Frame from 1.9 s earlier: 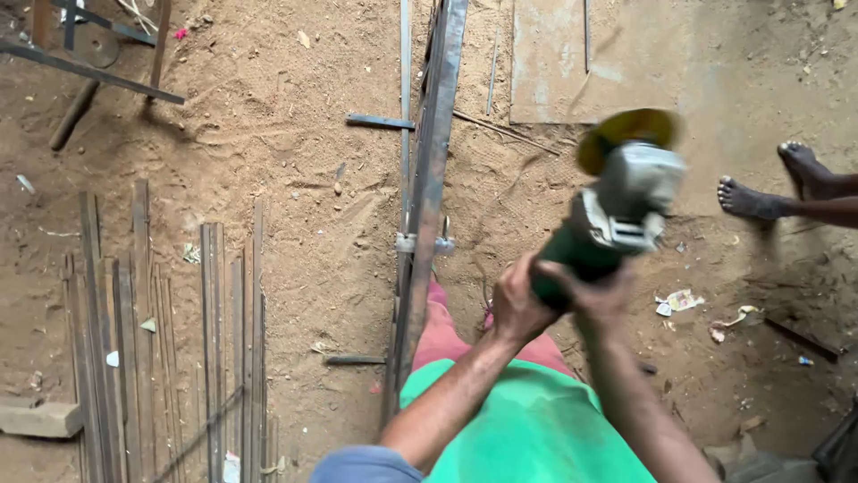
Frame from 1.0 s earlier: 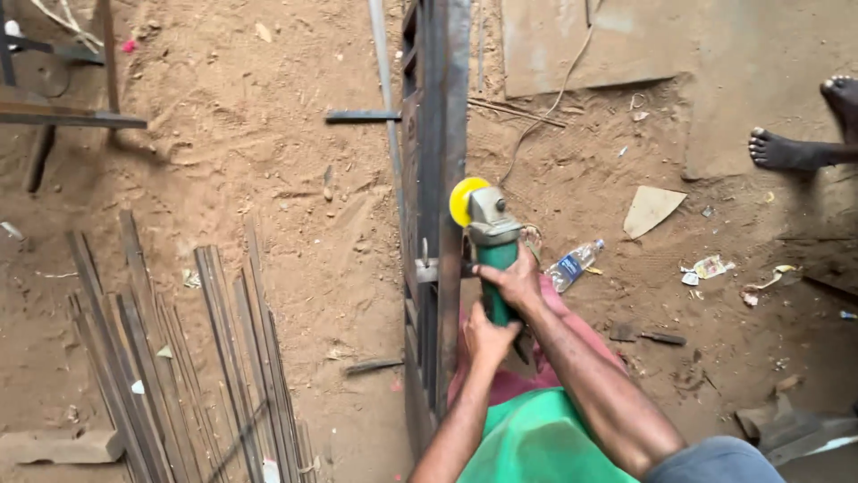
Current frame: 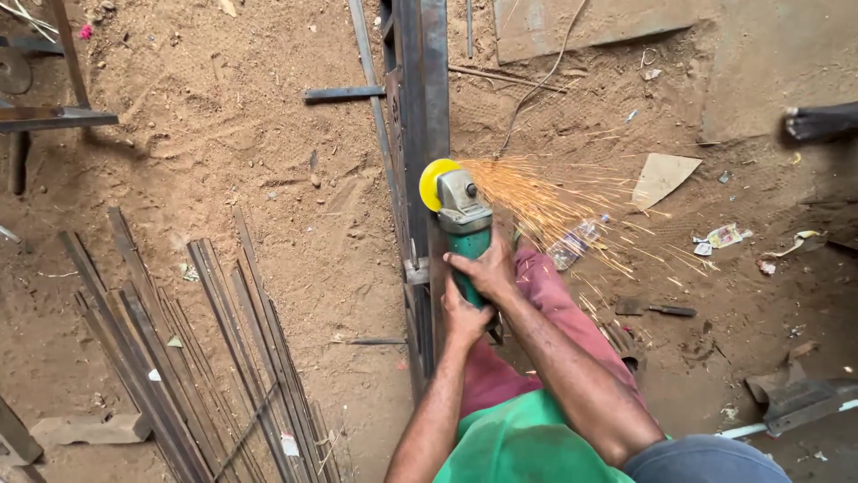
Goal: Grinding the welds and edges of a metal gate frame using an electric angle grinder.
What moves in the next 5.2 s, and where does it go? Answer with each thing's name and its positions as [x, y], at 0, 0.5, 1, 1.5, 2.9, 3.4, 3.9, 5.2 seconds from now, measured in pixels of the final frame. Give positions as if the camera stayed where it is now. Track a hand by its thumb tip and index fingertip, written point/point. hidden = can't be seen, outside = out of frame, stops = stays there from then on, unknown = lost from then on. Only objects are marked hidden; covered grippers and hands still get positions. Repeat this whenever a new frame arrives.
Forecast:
metal gate with spear finials: [425, 225] [425, 225] [425, 225] [425, 225] [425, 225] [425, 225] [425, 225] [375, 214]
left hand: [494, 299]/[455, 260] [494, 298]/[455, 261] [493, 297]/[453, 255] [490, 296]/[452, 257] [501, 301]/[462, 261] [500, 309]/[461, 269] [491, 307]/[457, 266] [424, 357]/[409, 334]
right hand: [447, 259]/[474, 218] [447, 260]/[475, 223] [445, 256]/[471, 214] [442, 255]/[471, 214] [450, 256]/[469, 223] [450, 261]/[476, 226] [442, 257]/[475, 219] [461, 246]/[448, 234]

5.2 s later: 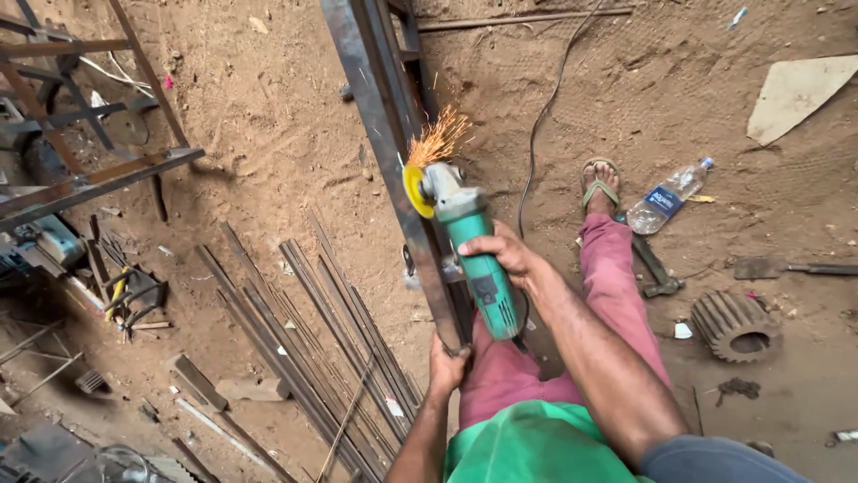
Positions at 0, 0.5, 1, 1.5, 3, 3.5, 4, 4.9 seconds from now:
green angle grinder with yellow disc: [468, 235] [463, 222] [483, 229] [464, 224] outside outside outside outside
metal gate with spear finials: [412, 201] [407, 200] [417, 187] [439, 198] [443, 141] [438, 150] [423, 132] [437, 156]
left hand: [467, 347]/[451, 323] [464, 344]/[445, 321] [468, 338]/[447, 316] [480, 339]/[452, 319] [490, 320]/[460, 310] [479, 318]/[451, 317] [451, 336]/[422, 336] [474, 313]/[445, 320]
right hand: [464, 247]/[456, 231] [459, 244]/[454, 225] [468, 256]/[482, 217] [449, 255]/[472, 208] outside outside outside outside

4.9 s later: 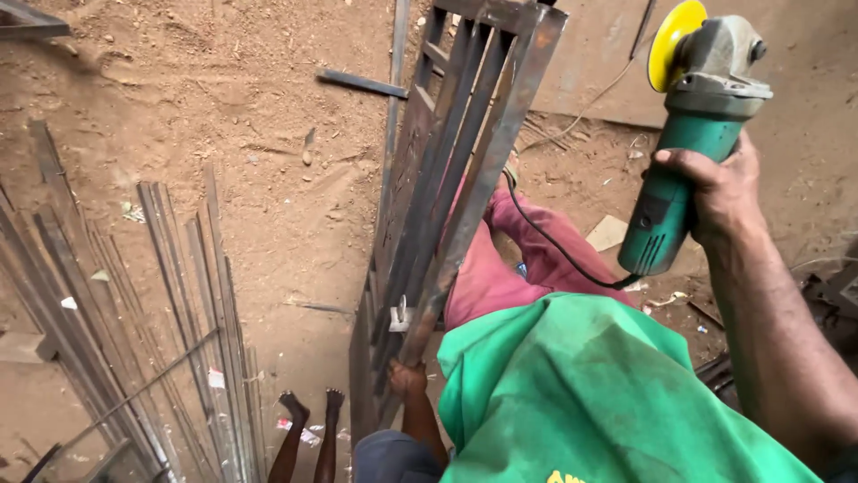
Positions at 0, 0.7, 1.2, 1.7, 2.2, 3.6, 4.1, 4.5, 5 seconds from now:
green angle grinder with yellow disc: [697, 137] [611, 146] [575, 124] [589, 118] [596, 129] [673, 18] [675, 2] outside outside
metal gate with spear finials: [432, 221] [439, 207] [461, 200] [461, 200] [461, 200] [455, 229] [454, 225] [445, 230] [452, 230]
left hand: [423, 356]/[394, 354] [415, 301]/[400, 295] [591, 219]/[544, 149] [604, 215]/[561, 155] [604, 225]/[561, 158] [476, 188]/[447, 181] [477, 185]/[453, 181] [479, 186]/[450, 180] [472, 188]/[444, 180]
right hand: [664, 153]/[693, 119] [587, 158]/[616, 122] [553, 145]/[583, 105] [565, 141]/[595, 104] [574, 152]/[592, 117] [687, 34]/[653, 30] [687, 10]/[649, 14] [694, 6]/[652, 9] [686, 3]/[646, 2]

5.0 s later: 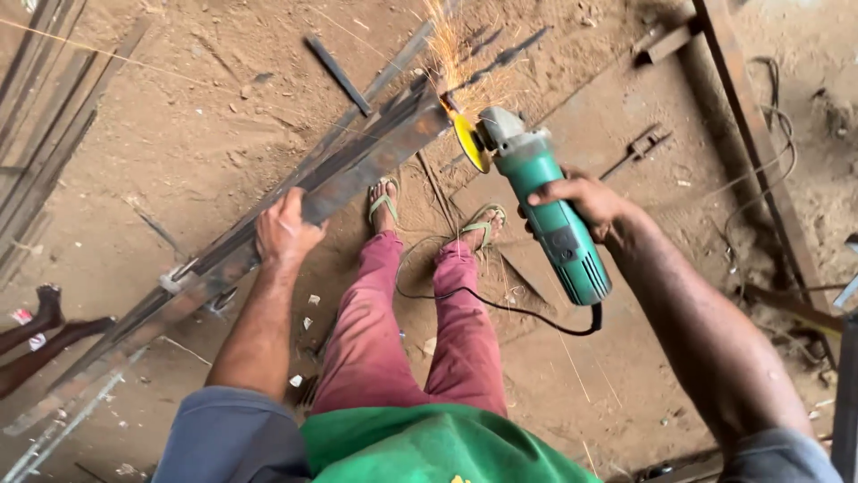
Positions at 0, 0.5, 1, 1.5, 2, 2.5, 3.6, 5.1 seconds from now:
green angle grinder with yellow disc: [540, 188] [549, 195] [514, 233] [446, 225] [451, 213] [483, 243] [482, 223] [523, 178]
metal gate with spear finials: [261, 236] [265, 235] [257, 239] [260, 231] [254, 216] [253, 230] [275, 213] [287, 212]
right hand: [534, 200]/[522, 181] [544, 215]/[533, 186] [492, 260]/[523, 200] [422, 245]/[479, 206] [422, 233]/[468, 203] [454, 249]/[489, 225] [463, 232]/[489, 207] [519, 197]/[506, 172]

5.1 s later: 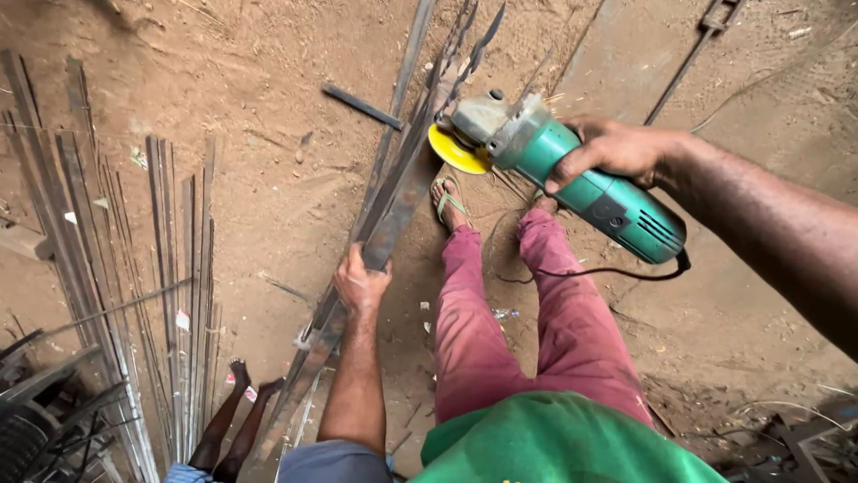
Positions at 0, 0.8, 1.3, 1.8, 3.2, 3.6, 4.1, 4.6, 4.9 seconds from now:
green angle grinder with yellow disc: [556, 161] [568, 174] [580, 200] [568, 195] [460, 247] [450, 224] [460, 243] [518, 246] [560, 215]
metal gate with spear finials: [359, 268] [366, 264] [368, 264] [366, 267] [363, 251] [364, 244] [368, 254] [371, 252] [363, 252]
left hand: [387, 262]/[363, 247] [387, 262]/[363, 248] [386, 259]/[363, 249] [388, 261]/[364, 249] [379, 255]/[354, 243] [368, 245]/[350, 240] [383, 254]/[361, 244] [384, 257]/[359, 243] [376, 253]/[355, 240]
right hand: [556, 187]/[539, 157] [561, 198]/[540, 164] [576, 223]/[563, 180] [562, 227]/[551, 179] [452, 264]/[448, 237] [440, 244]/[444, 210] [436, 267]/[479, 218] [498, 262]/[519, 223] [550, 227]/[545, 191]

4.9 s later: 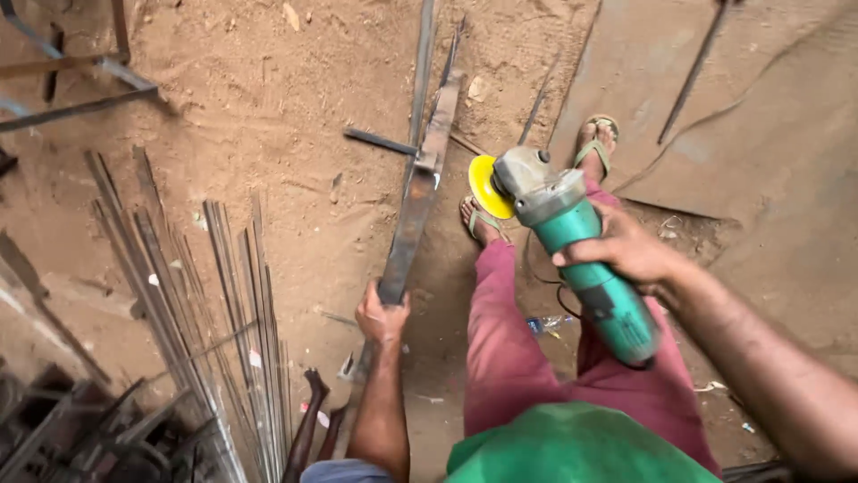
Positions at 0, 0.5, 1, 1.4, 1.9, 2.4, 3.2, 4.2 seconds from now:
green angle grinder with yellow disc: [571, 239] [561, 199] [589, 214] [529, 256] [525, 285] [463, 258] [458, 235] [515, 280]
metal gate with spear finials: [391, 288] [395, 295] [392, 293] [396, 290] [389, 303] [385, 288] [383, 274] [356, 315]
left hand: [404, 288]/[382, 279] [407, 291]/[388, 284] [405, 289]/[386, 284] [410, 288]/[387, 283] [412, 290]/[385, 280] [397, 285]/[376, 282] [379, 280]/[362, 274] [390, 280]/[359, 267]
right hand: [560, 255]/[553, 214] [558, 224]/[535, 185] [586, 246]/[580, 178] [524, 289]/[533, 221] [502, 310]/[513, 259] [456, 279]/[450, 255] [450, 253]/[446, 221] [497, 296]/[517, 260]

